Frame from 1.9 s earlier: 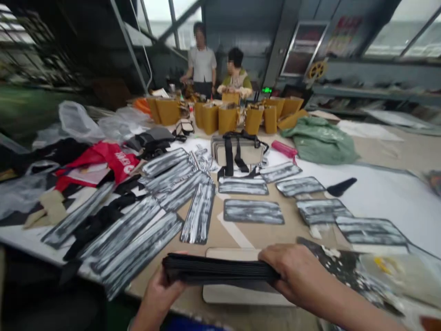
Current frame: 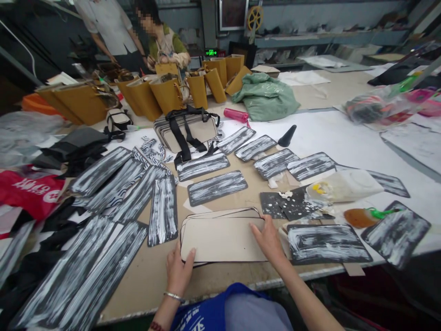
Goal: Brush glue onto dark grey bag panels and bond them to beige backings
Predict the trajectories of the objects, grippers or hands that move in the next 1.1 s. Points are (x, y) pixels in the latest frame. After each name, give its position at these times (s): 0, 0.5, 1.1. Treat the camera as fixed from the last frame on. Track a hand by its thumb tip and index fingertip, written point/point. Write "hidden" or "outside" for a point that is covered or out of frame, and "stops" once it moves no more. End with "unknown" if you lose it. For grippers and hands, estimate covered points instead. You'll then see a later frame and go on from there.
stack of beige backing panels: (222, 237) (215, 253) (224, 243)
beige backing panel: (225, 239) (216, 261) (224, 247)
left hand: (191, 250)/(181, 240) (179, 262)/(175, 258) (187, 260)/(183, 265)
right hand: (254, 223)/(258, 218) (247, 250)/(251, 243) (255, 228)/(256, 217)

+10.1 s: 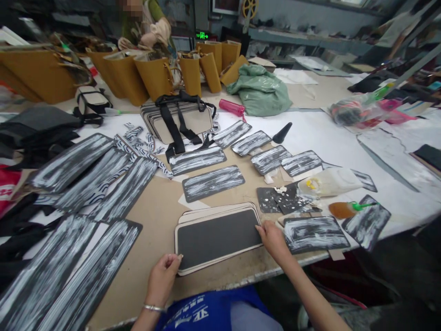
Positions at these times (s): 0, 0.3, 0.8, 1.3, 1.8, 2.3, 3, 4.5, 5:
left hand: (185, 254)/(179, 263) (183, 252)/(178, 263) (184, 254)/(178, 264) (184, 255)/(179, 262) (182, 255)/(174, 257) (179, 257)/(176, 247) (181, 258)/(176, 249) unknown
right hand: (259, 226)/(263, 232) (257, 226)/(263, 231) (258, 225)/(261, 230) (258, 226)/(262, 228) (258, 226)/(262, 228) (258, 226)/(263, 228) (259, 228)/(259, 228) (267, 224)/(258, 225) (217, 248)/(212, 234)

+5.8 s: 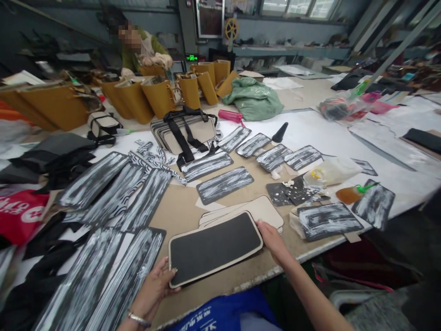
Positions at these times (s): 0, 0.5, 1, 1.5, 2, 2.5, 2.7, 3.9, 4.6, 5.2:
beige backing panel: (215, 248) (233, 227) (232, 226) (233, 230) (232, 231) (232, 231) (232, 231) (224, 240) (166, 304) (162, 309)
dark grey glue-coated panel: (215, 247) (233, 227) (233, 227) (234, 231) (232, 232) (235, 231) (235, 231) (224, 239) (168, 303) (164, 308)
left hand: (180, 267)/(174, 258) (201, 246)/(197, 236) (201, 230)/(198, 237) (202, 232)/(199, 239) (200, 233)/(199, 239) (235, 230)/(227, 212) (232, 231)/(224, 213) (187, 249)/(188, 247) outside outside
right hand: (257, 222)/(249, 227) (267, 215)/(268, 221) (263, 216)/(269, 223) (265, 217)/(269, 224) (243, 216)/(246, 201) (244, 217)/(246, 200) (244, 217)/(245, 199) (263, 226)/(265, 213) (176, 234)/(175, 231) (164, 232)/(168, 230)

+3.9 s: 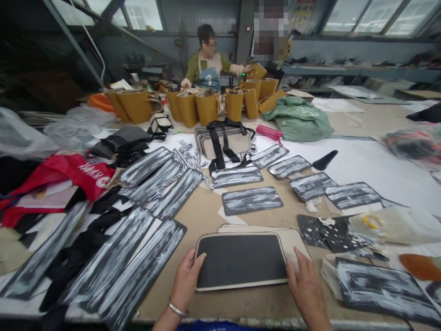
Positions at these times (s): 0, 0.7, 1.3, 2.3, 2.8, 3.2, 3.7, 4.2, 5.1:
beige backing panel: (241, 260) (177, 300) (173, 302) (174, 289) (169, 265) (174, 261) (186, 252) stops
dark grey glue-coated panel: (241, 259) (178, 300) (174, 302) (174, 289) (169, 265) (175, 261) (186, 252) stops
dark grey glue-coated panel: (145, 268) (145, 268) (145, 268) (138, 268) (159, 200) (212, 214) (222, 210) (238, 232) (236, 249)
left hand: (206, 256)/(205, 253) outside outside (132, 324)/(134, 321) (131, 294)/(130, 292) unknown
right hand: (288, 261)/(292, 248) (197, 236)/(195, 232) (185, 229)/(188, 229) (176, 229)/(177, 230) (177, 205)/(187, 206) (225, 230)/(228, 235) (238, 248)/(233, 251) (270, 230)/(260, 232) (286, 244)/(284, 251)

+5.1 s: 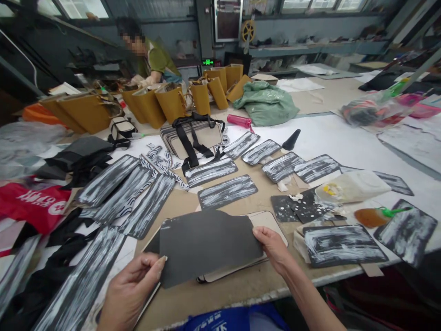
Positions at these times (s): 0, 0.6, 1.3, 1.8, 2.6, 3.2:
dark grey glue-coated panel: (209, 246) (240, 243) (242, 243) (240, 246) (235, 247) (234, 246)
left hand: (165, 261)/(158, 272) (205, 256)/(199, 272) (204, 262)/(202, 275) (204, 262)/(202, 275) (196, 262)/(192, 274) (195, 263)/(191, 275)
right hand: (254, 229)/(255, 236) (277, 227)/(281, 231) (274, 227)/(279, 230) (276, 226)/(279, 231) (271, 231)/(274, 235) (269, 230)/(272, 234)

